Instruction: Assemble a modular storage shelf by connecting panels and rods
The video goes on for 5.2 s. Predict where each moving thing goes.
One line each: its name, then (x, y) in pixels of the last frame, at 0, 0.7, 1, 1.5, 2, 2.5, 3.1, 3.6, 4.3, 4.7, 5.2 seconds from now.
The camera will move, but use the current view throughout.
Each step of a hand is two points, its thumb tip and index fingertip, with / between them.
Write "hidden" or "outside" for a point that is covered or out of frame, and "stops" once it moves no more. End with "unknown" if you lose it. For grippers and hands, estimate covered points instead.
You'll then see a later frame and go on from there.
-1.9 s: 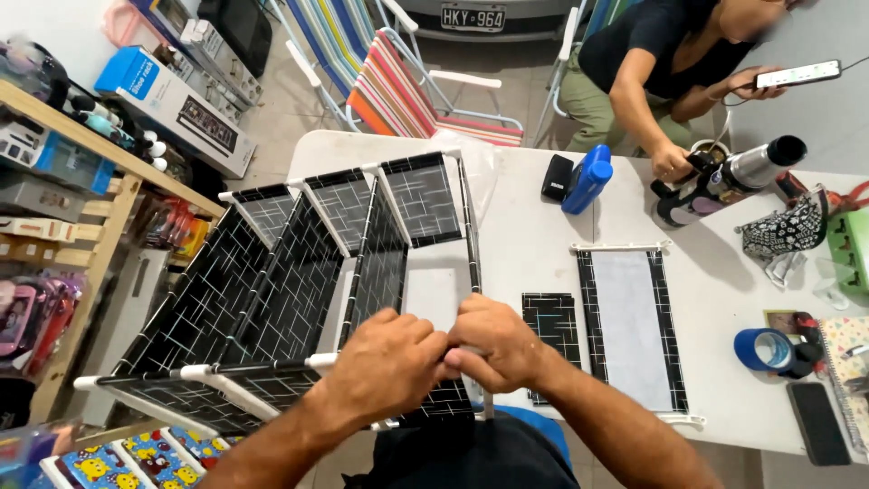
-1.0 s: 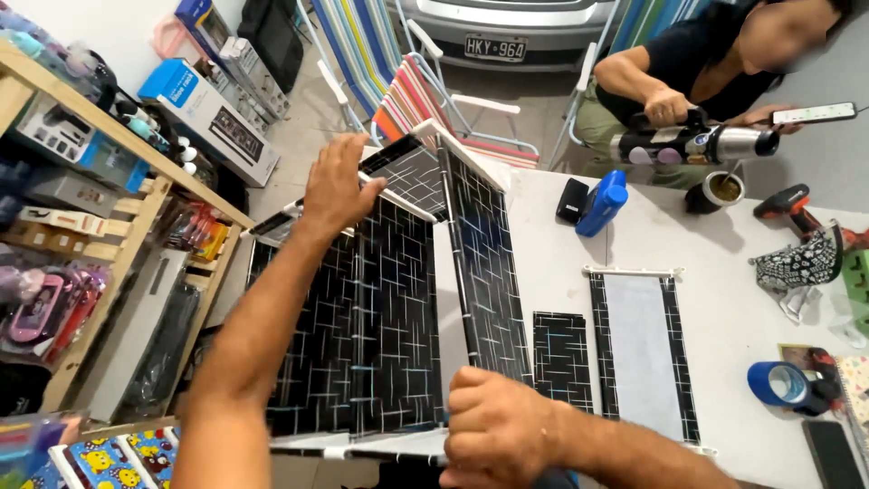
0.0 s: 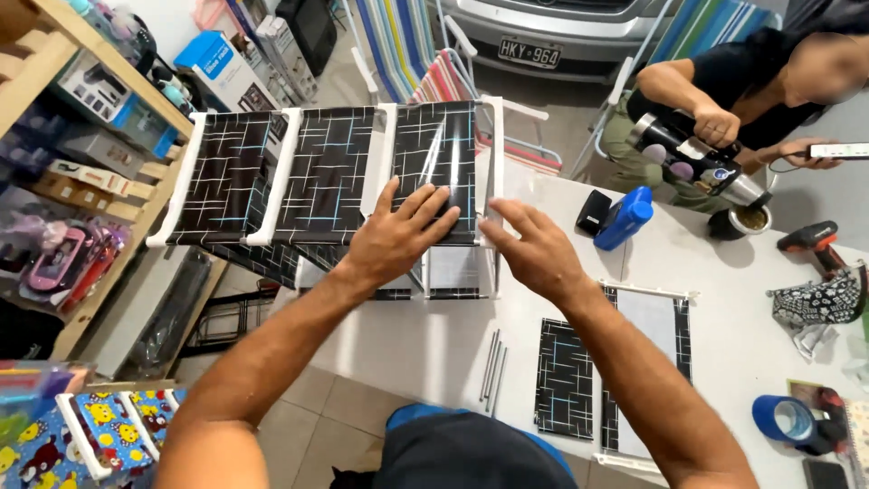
black patterned shelf unit: (333, 197) (329, 211) (330, 212) (326, 208) (327, 208) (323, 195) (321, 200) (324, 206) (323, 200) (323, 202) (331, 222)
black shelf panel with white end brackets: (492, 190) (490, 190) (490, 189) (489, 191) (488, 193) (487, 190) (487, 193) (484, 206) (485, 207) (482, 214) (485, 241)
small black patterned fabric sleeve: (436, 166) (436, 188) (436, 191) (433, 194) (432, 194) (428, 190) (429, 191) (430, 198) (431, 196) (430, 196) (428, 223)
small black patterned fabric sleeve: (455, 272) hidden hidden hidden hidden hidden hidden hidden hidden hidden (426, 306)
left hand: (430, 226)/(456, 209) (478, 264)/(470, 266) (478, 264)/(470, 267) (481, 267)/(473, 265) (478, 272)/(469, 273) (461, 276)/(447, 278) (460, 279)/(455, 282) (460, 287)/(454, 289) (460, 285)/(453, 289) (463, 290)/(452, 287) (413, 140)/(403, 140)
right hand: (496, 234)/(484, 221) (474, 267)/(488, 264) (477, 272)/(490, 270) (469, 276)/(482, 274) (474, 284)/(483, 278) (457, 291)/(467, 281) (460, 291)/(465, 280) (460, 299)/(472, 291) (460, 300)/(473, 292) (466, 301)/(472, 291) (478, 190)/(500, 160)

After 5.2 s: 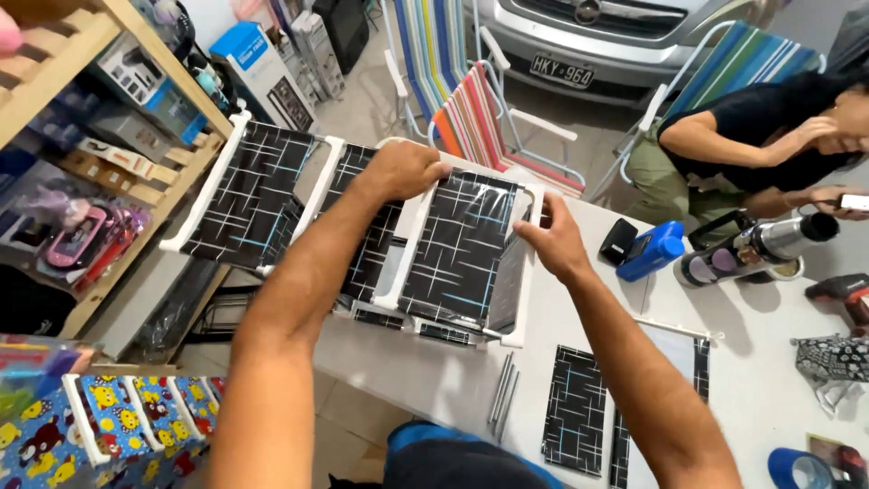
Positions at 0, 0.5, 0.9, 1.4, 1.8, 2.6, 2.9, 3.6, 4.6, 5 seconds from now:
black patterned shelf unit: (360, 238) (344, 313) (348, 299) (360, 297) (356, 301) (348, 303) (339, 205) (355, 210) (338, 201) (349, 201)
black shelf panel with white end brackets: (515, 272) (521, 348) (541, 313) (552, 315) (528, 308) (524, 318) (514, 249) (521, 240) (629, 292) (713, 463)
small black patterned fabric sleeve: (458, 247) (446, 379) (434, 423) (435, 431) (435, 421) (452, 172) (460, 163) (462, 220) (456, 216) (448, 216)
small black patterned fabric sleeve: (448, 333) (477, 261) (486, 248) (492, 250) (484, 235) (474, 373) (463, 291) hidden hidden (464, 277)
left hand: (452, 163)/(440, 160) (464, 306)/(442, 290) (501, 381)/(463, 369) (490, 390)/(456, 374) (500, 393)/(471, 374) (423, 184)/(437, 176) (457, 229)/(466, 220) (480, 312)/(470, 310) (478, 300)/(477, 292) (537, 379)/(556, 359)
right hand: (514, 221)/(538, 190) (511, 309)/(522, 331) (498, 373)/(511, 379) (510, 388)/(514, 391) (517, 280)/(527, 279) (526, 296)/(543, 242) (480, 267)/(486, 234) (476, 320)/(483, 310) (749, 323)/(740, 314) outside

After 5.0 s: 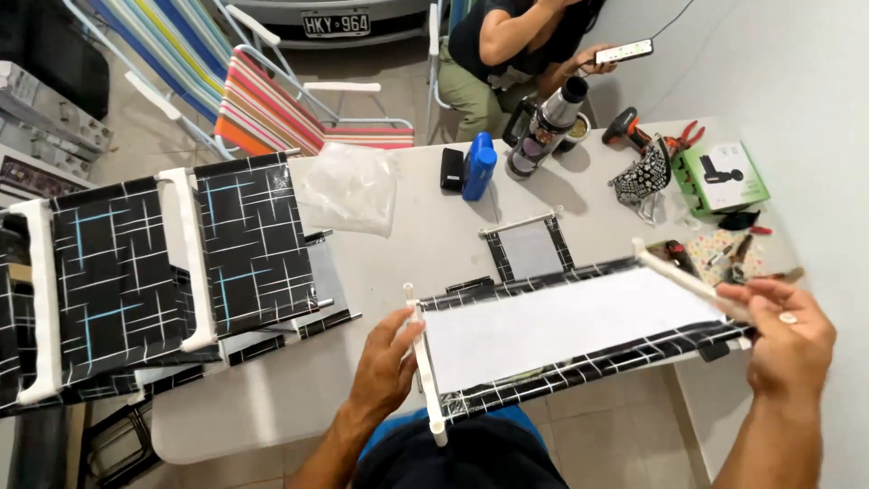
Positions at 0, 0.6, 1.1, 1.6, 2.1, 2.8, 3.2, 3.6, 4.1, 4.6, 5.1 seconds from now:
black patterned shelf unit: (136, 278) (136, 278) (136, 278) (136, 278) (132, 274) (132, 259) (130, 260) (143, 267) (128, 267) (213, 320) (223, 284)
black shelf panel with white end brackets: (577, 333) (575, 314) (587, 280) stops
small black patterned fabric sleeve: (254, 244) (254, 244) (254, 244) (254, 244) (267, 239) (304, 246) (369, 240) (470, 313) (481, 329) (445, 337) (445, 337)
small black patterned fabric sleeve: (322, 283) (322, 283) (322, 283) (322, 283) (322, 283) (322, 283) (322, 283) (322, 283) (322, 283) (382, 391) (366, 358)
short metal rod: hidden hidden hidden hidden hidden hidden hidden (344, 327) (344, 327) (388, 437) (380, 350)
short metal rod: hidden hidden hidden hidden hidden hidden hidden (338, 240) (338, 240) (398, 336) hidden
short metal rod: hidden hidden hidden hidden hidden hidden hidden (299, 341) (299, 341) (292, 139) (347, 184)
left hand: (416, 351)/(421, 325) (468, 295)/(469, 289) (464, 372)/(456, 368) (383, 356)/(385, 349) (251, 315)/(222, 285) (249, 298)/(238, 276) (256, 299)/(243, 276) (251, 302)/(243, 280) (233, 327)/(233, 316) (176, 200)/(155, 158) (313, 396)/(294, 365)
right hand: (751, 295)/(747, 288) (652, 398)/(648, 399) (592, 347)/(577, 348) (532, 326)/(536, 321) (312, 232)/(321, 249) (344, 247)/(357, 265) (407, 243)/(419, 259) (489, 313)/(501, 322) (482, 322)/(494, 321) (381, 391)/(374, 387) (366, 351)/(360, 357)

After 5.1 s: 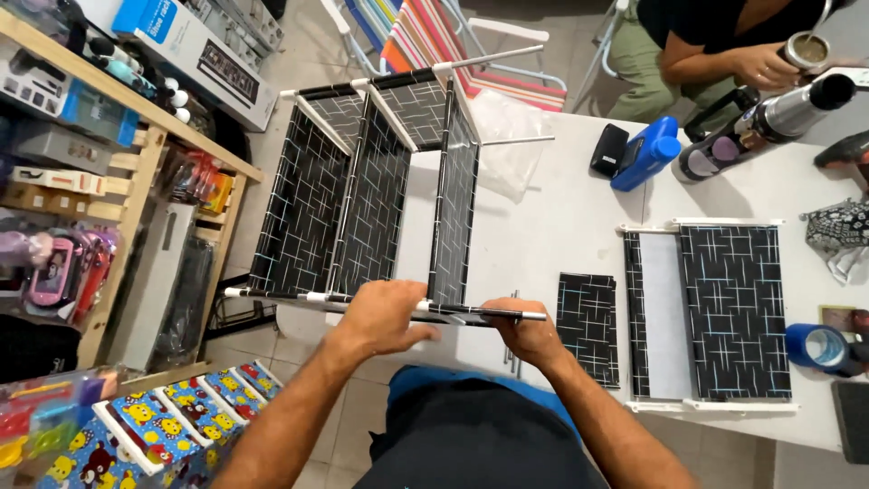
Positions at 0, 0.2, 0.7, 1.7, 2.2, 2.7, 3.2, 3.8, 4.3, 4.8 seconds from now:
black patterned shelf unit: (369, 204) (357, 193) (360, 193) (369, 197) (371, 195) (371, 199) (360, 209) (380, 198) (391, 194) (350, 221)
small black patterned fabric sleeve: (472, 314) (454, 302) (477, 292) (510, 292) (519, 296) (545, 301) (616, 308) (589, 325) stops
short metal rod: (489, 312) (461, 297) (477, 281) (492, 276) (487, 277) (491, 281) (493, 302) (499, 323) (556, 330) (510, 323)
short metal rod: hidden hidden hidden hidden (487, 317) (489, 321) (474, 326) hidden hidden (504, 329)
short metal rod: (517, 140) (502, 121) (502, 117) (513, 133) (517, 142) (518, 145) (501, 168) (494, 158) stops
left hand: (432, 335)/(422, 301) (414, 308)/(391, 290) (434, 297)/(403, 283) (443, 292)/(417, 278) (440, 292)/(416, 277) (435, 297)/(411, 282) (433, 314)/(402, 300) (433, 330)/(411, 322) (429, 322)/(419, 318) (442, 335)/(429, 329)
right hand: (488, 312)/(481, 315) (480, 301)/(480, 301) (502, 295)/(503, 296) (542, 290)/(534, 294) (547, 305)/(544, 307) (569, 308)/(570, 318) (637, 322)/(630, 326) (598, 323)/(614, 318) (459, 329)/(470, 314) (456, 336)/(457, 335)

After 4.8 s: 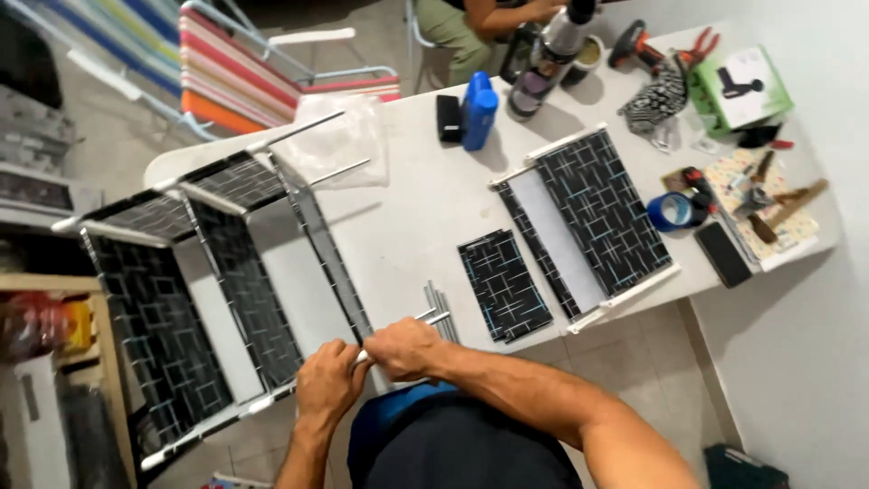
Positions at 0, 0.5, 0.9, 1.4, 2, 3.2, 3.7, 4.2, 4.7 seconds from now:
black patterned shelf unit: (217, 299) (233, 292) (224, 297) (166, 321) (121, 362) (127, 327) (137, 330) (145, 330) (151, 317)
short metal rod: (407, 333) (452, 320) (463, 310) (440, 344) stops
short metal rod: (432, 321) (391, 333) (398, 326) (400, 366) (372, 351) (362, 325) (361, 326) (358, 331) (355, 330)
short metal rod: (339, 173) (339, 176) (335, 174) (323, 234) (316, 280) (339, 307) (398, 301) (407, 296) (405, 298)
left hand: (371, 361)/(356, 362) (373, 362)/(355, 362) (369, 360)/(353, 360) (301, 326)/(275, 315) (320, 384)/(314, 359) (308, 350)/(303, 330) (306, 341)/(299, 341) (309, 341)/(300, 342) (306, 336)/(308, 326)
right hand: (382, 357)/(385, 354) (411, 324)/(424, 323) (468, 302)/(465, 296) (368, 386)/(375, 376) (323, 379)/(335, 372) (314, 350)/(321, 340) (317, 347)/(327, 342) (309, 352)/(342, 344) (317, 342)/(338, 349)

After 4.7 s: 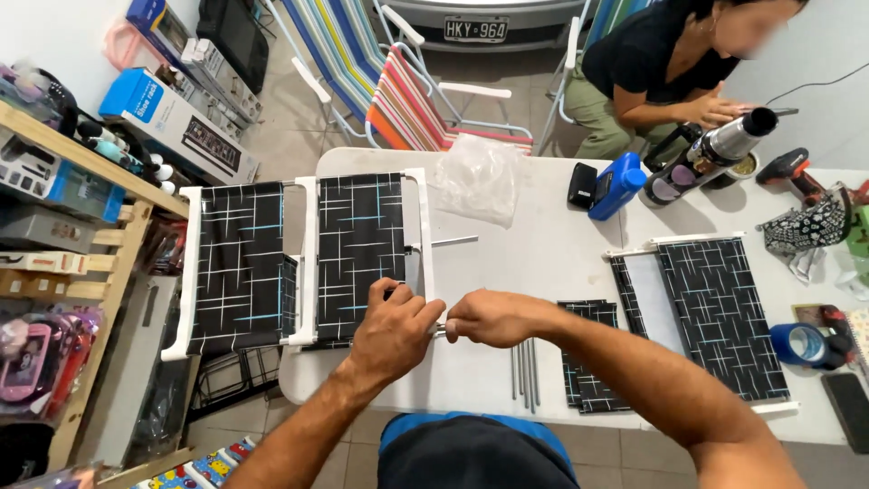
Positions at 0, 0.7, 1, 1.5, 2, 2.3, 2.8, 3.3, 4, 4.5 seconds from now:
black patterned shelf unit: (301, 268) (302, 264) (295, 272) (259, 267) (267, 272) (275, 262) (271, 259) (297, 246) (335, 288) (354, 284)
short metal rod: (489, 325) (490, 333) (495, 341) (534, 318) (550, 358) (547, 357) (543, 373) (556, 371) (556, 371) hidden
short metal rod: (530, 317) (529, 319) (529, 320) (455, 323) (467, 317) (462, 317) (462, 319) (478, 366) (483, 389) (491, 411)
left hand: (430, 321)/(436, 313) (444, 325)/(432, 321) (447, 331)/(433, 325) (413, 322)/(404, 309) (417, 330)/(410, 310) (429, 366)/(422, 346) (421, 319)/(407, 331) (376, 283)/(365, 316) (412, 306)/(404, 322) (442, 384)/(420, 386)
right hand: (445, 326)/(456, 341) (440, 329)/(456, 333) (450, 333)/(459, 336) (496, 314)/(498, 325) (546, 356)/(548, 343) (549, 370)/(551, 357) (549, 380)/(551, 362) (455, 367)/(456, 367) (433, 401)/(459, 395) (440, 388)/(465, 390)

